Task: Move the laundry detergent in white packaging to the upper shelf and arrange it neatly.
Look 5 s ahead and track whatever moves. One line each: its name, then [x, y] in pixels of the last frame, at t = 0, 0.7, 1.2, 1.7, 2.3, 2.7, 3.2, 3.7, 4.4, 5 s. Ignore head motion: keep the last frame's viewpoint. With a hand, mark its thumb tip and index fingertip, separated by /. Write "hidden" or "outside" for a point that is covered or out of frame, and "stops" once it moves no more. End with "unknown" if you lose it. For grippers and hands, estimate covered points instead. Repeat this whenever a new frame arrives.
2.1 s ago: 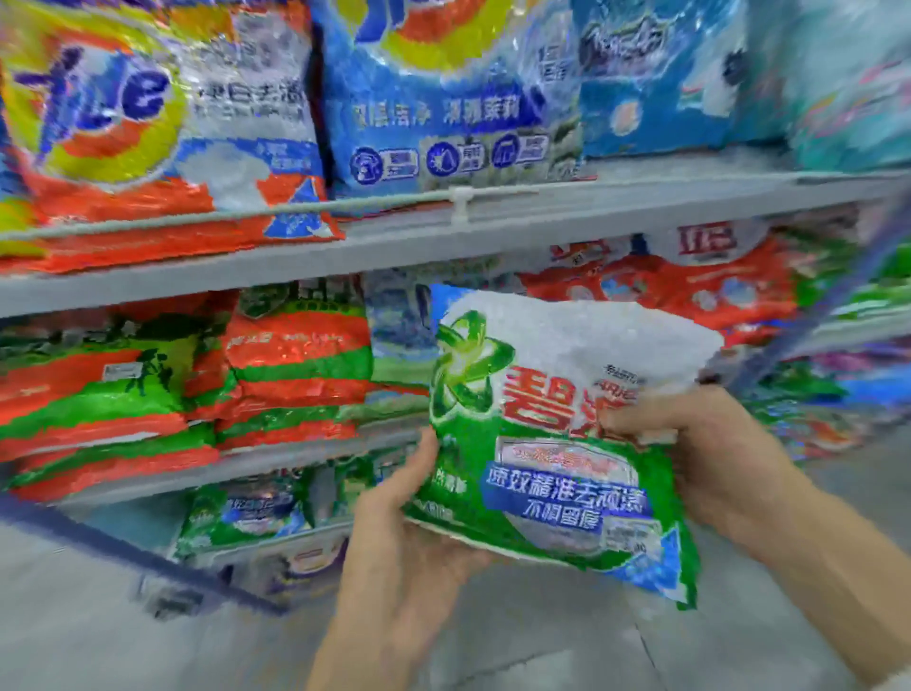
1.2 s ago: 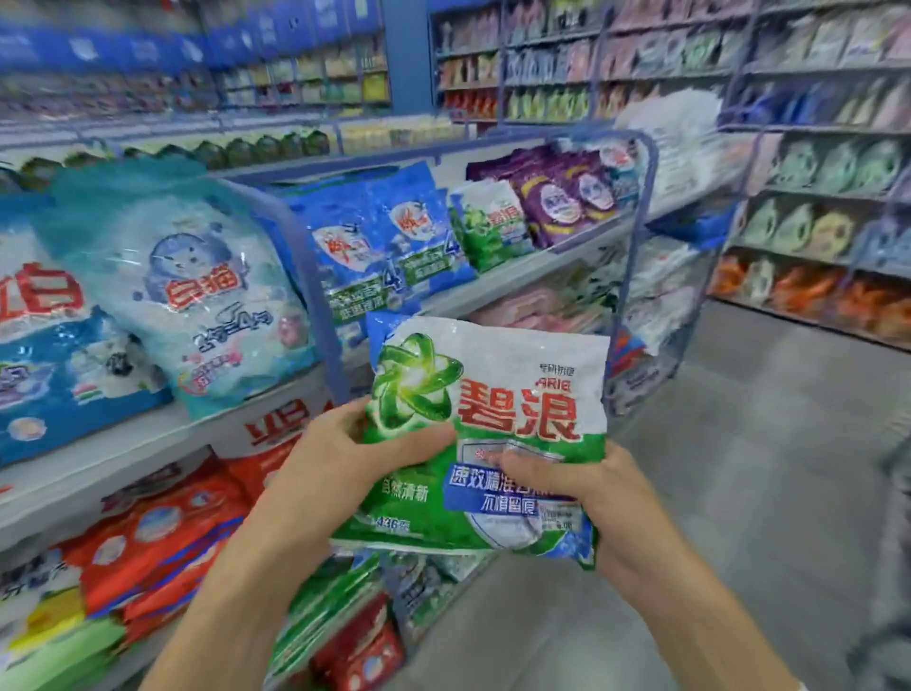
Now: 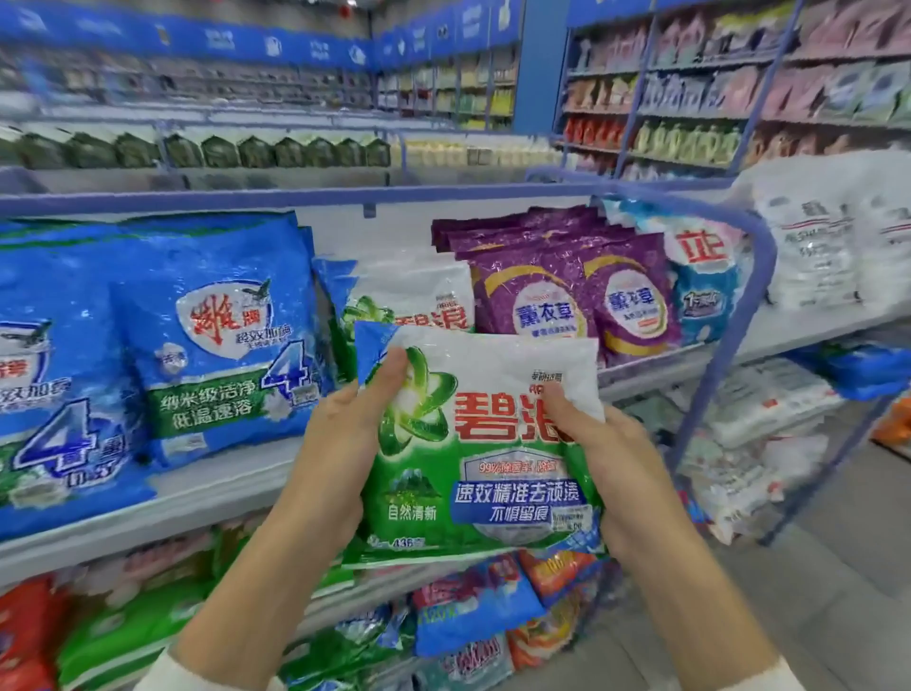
white and green Ariel detergent bag: [477, 442] [424, 337] [425, 346] [427, 346] [430, 343] [436, 342] [436, 342] hidden hidden hidden
left hand: [413, 343]/[417, 377] [362, 279]/[370, 292] [356, 280]/[358, 279] [411, 396]/[365, 376] [412, 399]/[379, 380] [372, 461]/[323, 433] outside unknown
right hand: [545, 384]/[527, 386] [464, 283]/[457, 294] [468, 273]/[463, 274] [465, 397]/[471, 363] [469, 383]/[480, 360] [470, 410]/[481, 362] outside/[221, 626] unknown

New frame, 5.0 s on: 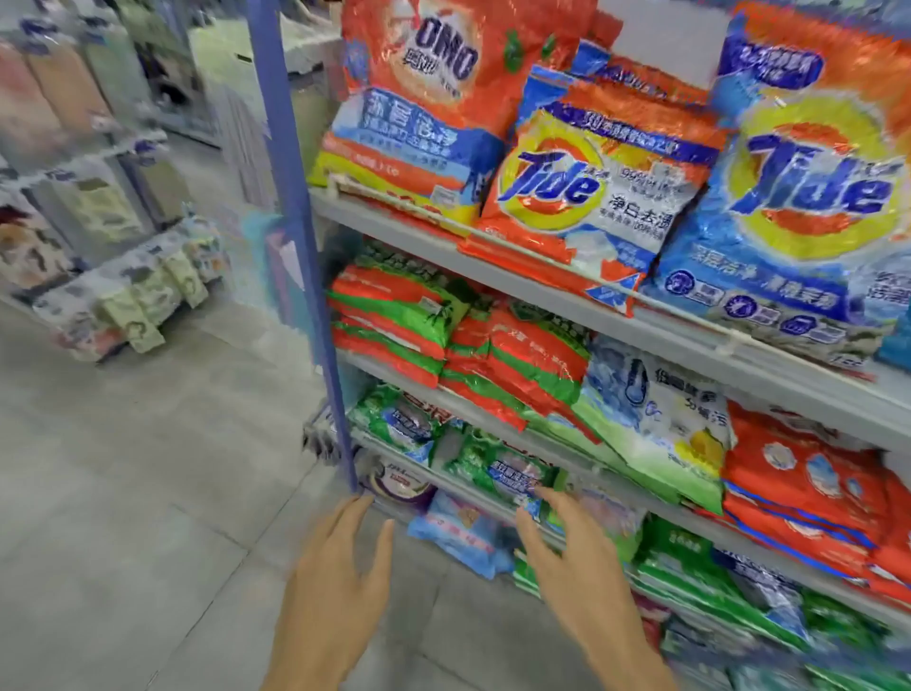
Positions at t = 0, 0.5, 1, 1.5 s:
left hand: [389, 518]/[373, 485] [409, 473]/[411, 461] [486, 347]/[476, 327] [540, 326]/[505, 327]
right hand: [518, 505]/[535, 476] [494, 483]/[506, 459] [548, 408]/[586, 381] [577, 380]/[591, 370]

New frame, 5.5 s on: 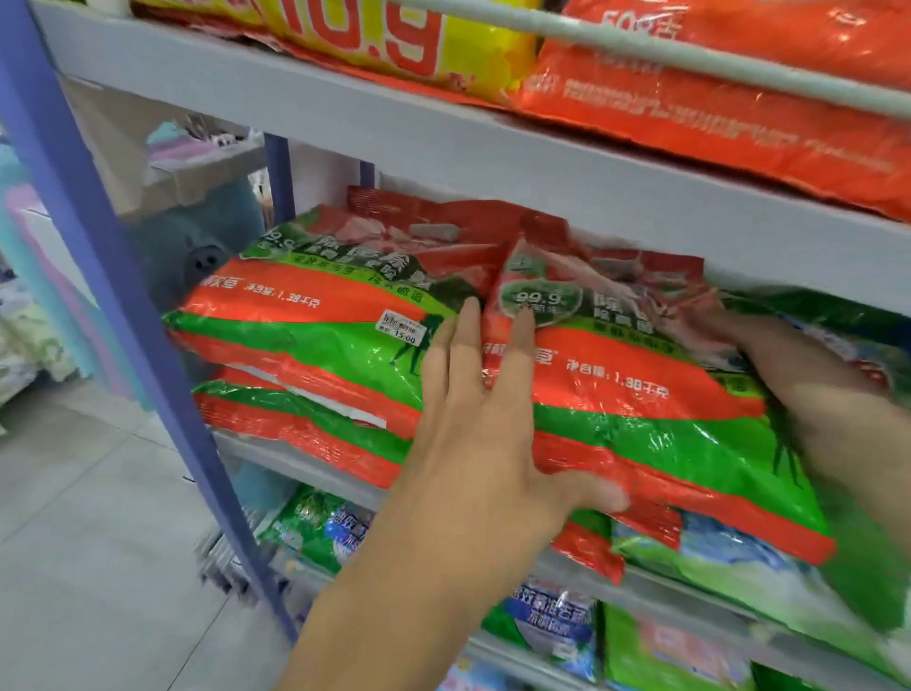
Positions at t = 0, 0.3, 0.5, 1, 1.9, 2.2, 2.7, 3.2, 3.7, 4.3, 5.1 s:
red and green OMO detergent bag: hidden hidden hidden [616, 366] [617, 345] [595, 326] [564, 343] [595, 354] [615, 361] stops
red and green OMO detergent bag: [335, 306] [335, 306] [335, 306] [335, 306] [366, 268] [336, 300] [341, 303] [349, 298] stops
pale green and white detergent bag with cat logo: [889, 445] [889, 445] [889, 445] [889, 445] [889, 445] [889, 445] [889, 445] [889, 445] [906, 489] outside [843, 504]

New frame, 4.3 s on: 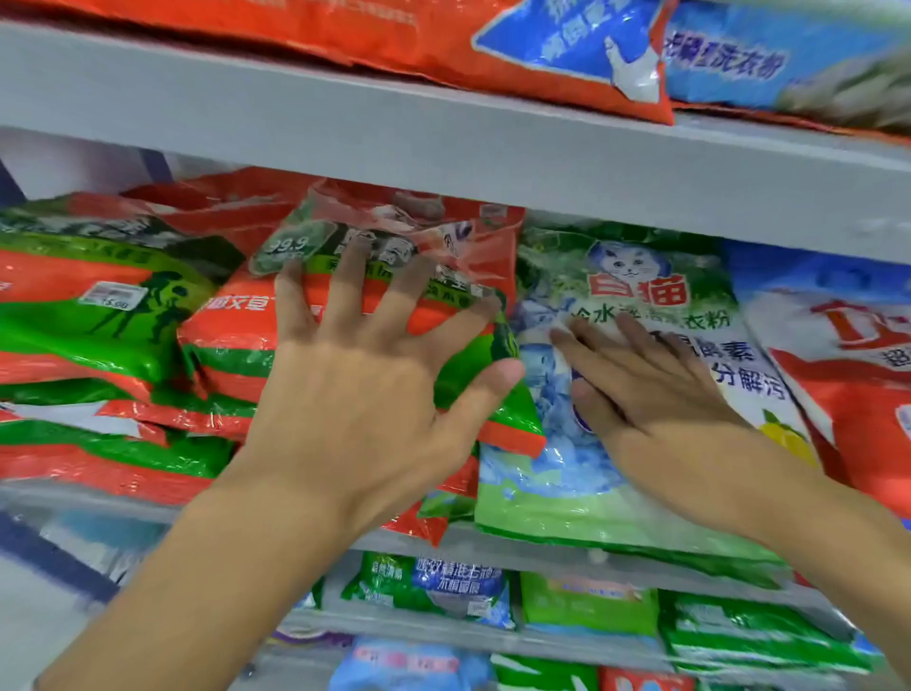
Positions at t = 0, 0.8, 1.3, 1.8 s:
red and green OMO detergent bag: [373, 321] [423, 319] [395, 320] [397, 315]
pale green and white detergent bag with cat logo: [633, 399] [581, 420] stops
left hand: [531, 373]/[497, 288] [393, 291]/[323, 220] [349, 190]/[326, 234] [281, 196]/[272, 202]
right hand: [557, 363]/[524, 325] [507, 226]/[493, 226] [453, 227]/[463, 251] [461, 273]/[474, 293]

